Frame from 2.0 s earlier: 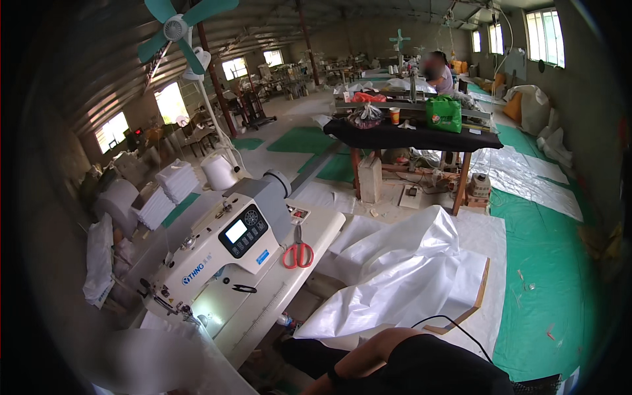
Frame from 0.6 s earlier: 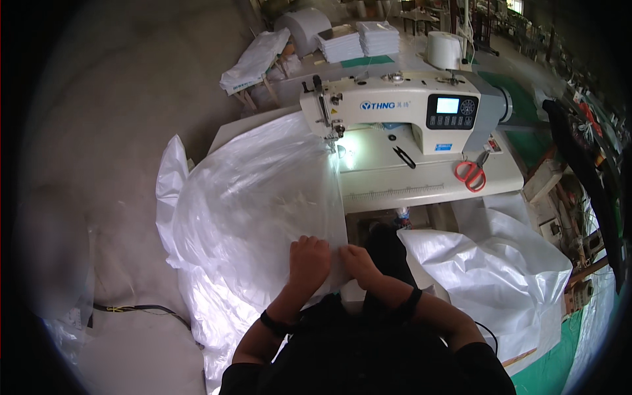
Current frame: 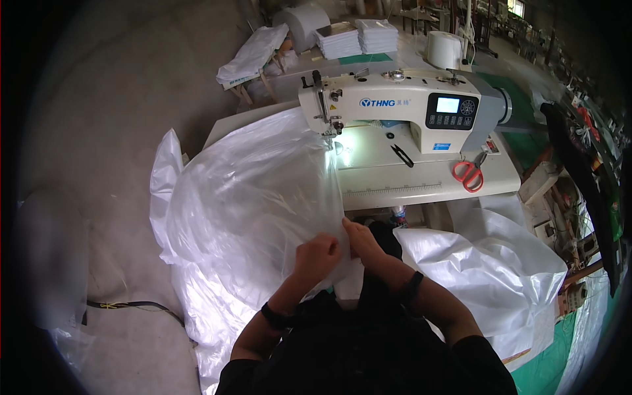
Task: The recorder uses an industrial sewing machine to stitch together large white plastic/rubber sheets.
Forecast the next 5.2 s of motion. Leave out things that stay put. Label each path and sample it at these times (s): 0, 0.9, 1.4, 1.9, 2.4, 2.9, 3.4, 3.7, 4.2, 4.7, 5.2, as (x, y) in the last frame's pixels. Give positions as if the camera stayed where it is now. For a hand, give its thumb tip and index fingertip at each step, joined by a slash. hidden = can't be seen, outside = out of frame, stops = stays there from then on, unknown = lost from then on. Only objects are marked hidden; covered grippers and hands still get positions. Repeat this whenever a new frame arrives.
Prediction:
white woven sack with translucent plastic liner: (249, 212) (246, 190) (245, 176) (270, 160) (287, 162) (290, 154) (278, 156) (268, 161) (263, 161) (282, 162) (279, 157)
left hand: (338, 249)/(334, 247) (288, 202)/(281, 186) (280, 170)/(274, 158) (275, 166)/(269, 156) (274, 164)/(268, 155) (305, 266)/(307, 267) (296, 279)/(291, 266) (266, 279)/(260, 268) (263, 278)/(252, 264) (276, 266)/(258, 246) (271, 271)/(262, 259)
right hand: (344, 221)/(339, 232) (337, 201)/(340, 181) (322, 171)/(327, 162) (304, 249)/(299, 256) (345, 261)/(337, 268) (325, 264)/(318, 266) (309, 264)/(303, 263) (302, 266)/(295, 262) (293, 271)/(287, 266) (306, 262)/(302, 259) (325, 256)/(322, 256)

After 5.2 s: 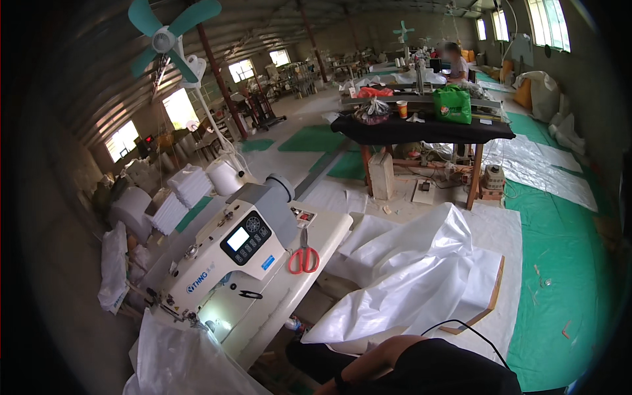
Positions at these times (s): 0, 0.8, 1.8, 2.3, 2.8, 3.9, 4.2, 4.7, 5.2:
white woven sack with translucent plastic liner: (183, 363) outside outside outside outside outside (183, 393) (178, 392) outside
right hand: outside outside outside outside (276, 394)/(272, 391) (251, 368)/(238, 354) (234, 355)/(232, 349) (227, 345)/(224, 335) (226, 345)/(228, 337)

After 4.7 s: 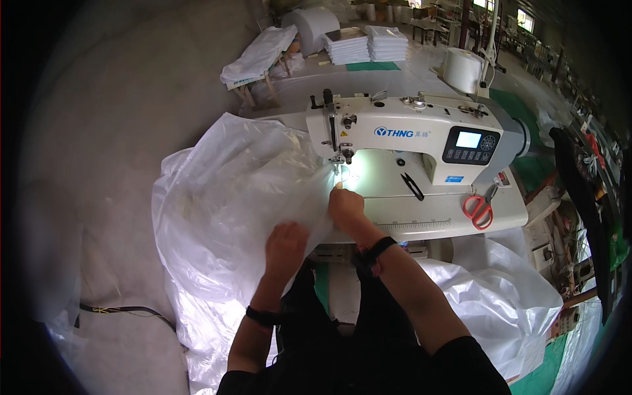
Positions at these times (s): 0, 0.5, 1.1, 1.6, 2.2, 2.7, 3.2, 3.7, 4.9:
white woven sack with translucent plastic liner: (242, 202) (243, 208) (234, 201) (233, 198) (255, 203) (258, 206) (263, 204) (250, 197) (242, 194)
left hand: (305, 237)/(304, 231) (310, 251)/(304, 239) (262, 220)/(255, 218) (264, 219)/(256, 218) (274, 229)/(262, 223) (325, 260)/(323, 261) (343, 263)/(345, 256) (342, 211)/(338, 197) (317, 210)/(318, 200)
right hand: (337, 199)/(343, 188) (337, 199)/(346, 193) (289, 273)/(291, 279) (280, 260)/(280, 257) (336, 280)/(345, 273) (335, 249)/(334, 243) (335, 257)/(342, 239) (334, 248)/(337, 231) (336, 193)/(338, 191)

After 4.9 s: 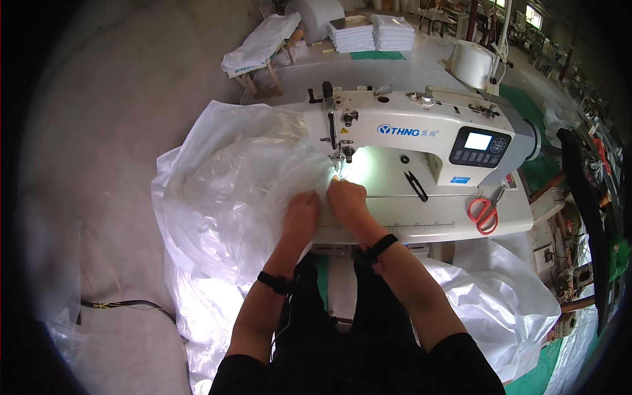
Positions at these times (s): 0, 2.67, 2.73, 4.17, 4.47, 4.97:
white woven sack with translucent plastic liner: (237, 193) (123, 208) (114, 215) (98, 234) (193, 217) (190, 209)
left hand: (315, 209)/(316, 198) (199, 290)/(211, 287) (189, 284)/(207, 276) (171, 232)/(169, 219) (255, 296)/(254, 286) (211, 200)/(192, 188)
right hand: (335, 191)/(337, 189) (87, 140)/(91, 140) (72, 137)/(76, 139) (255, 341)/(251, 336) (274, 240)/(285, 210) (228, 223)/(241, 202)

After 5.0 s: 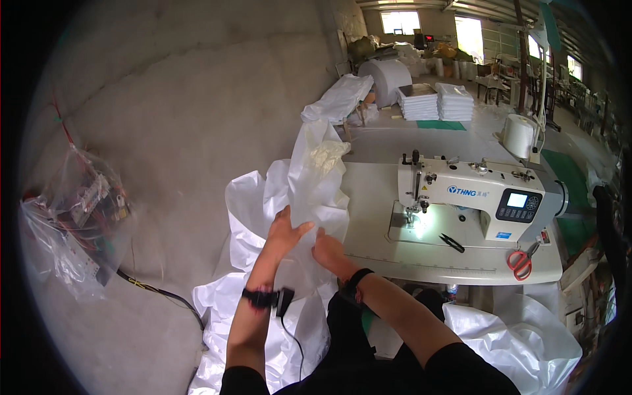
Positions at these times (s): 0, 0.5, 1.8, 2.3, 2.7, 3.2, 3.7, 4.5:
white woven sack with translucent plastic liner: (281, 227) (299, 234) (339, 242) (359, 225) (328, 259) (331, 279) (331, 273) (330, 284)
left hand: (308, 223)/(291, 210) (336, 285)/(344, 279) (247, 191)/(249, 180) (355, 220)/(352, 208) (391, 251)/(390, 239) (367, 228)/(373, 217) (369, 209)/(368, 199) (368, 224)/(366, 219)
right hand: (310, 249)/(324, 235) (361, 269)/(342, 277) (347, 311)/(341, 311) (360, 312)/(358, 309) (340, 343)/(336, 338) (338, 363)/(341, 363) (368, 328)/(368, 324) (342, 338)/(333, 328)

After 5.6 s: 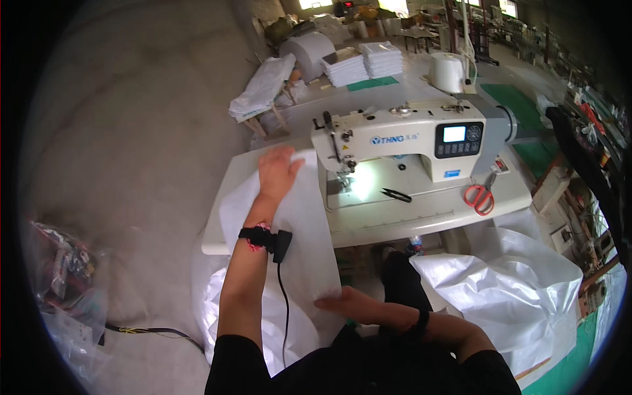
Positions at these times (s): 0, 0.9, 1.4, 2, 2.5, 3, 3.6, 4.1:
white woven sack with translucent plastic liner: (286, 242) (291, 235) (298, 229) (312, 226) (271, 251) (235, 273) (137, 335) (177, 186)
glossy white woven plastic sheet: (504, 291) (504, 291) (504, 291) (497, 287) (565, 263) (282, 8) (253, 225) (303, 200)
left hand: (296, 157)/(286, 151) (331, 213)/(323, 196) (330, 209)/(322, 194) (334, 211)/(324, 196) (308, 211)/(296, 205) (241, 241)/(247, 243) (222, 330)/(222, 329) (276, 236)/(276, 230)
right hand: (321, 299)/(316, 300) (511, 328)/(523, 335) (504, 320)/(499, 326) (537, 311)/(535, 311) (607, 243)/(598, 229) (218, 190)/(214, 184) (236, 293)/(237, 276) (289, 253)/(293, 225)

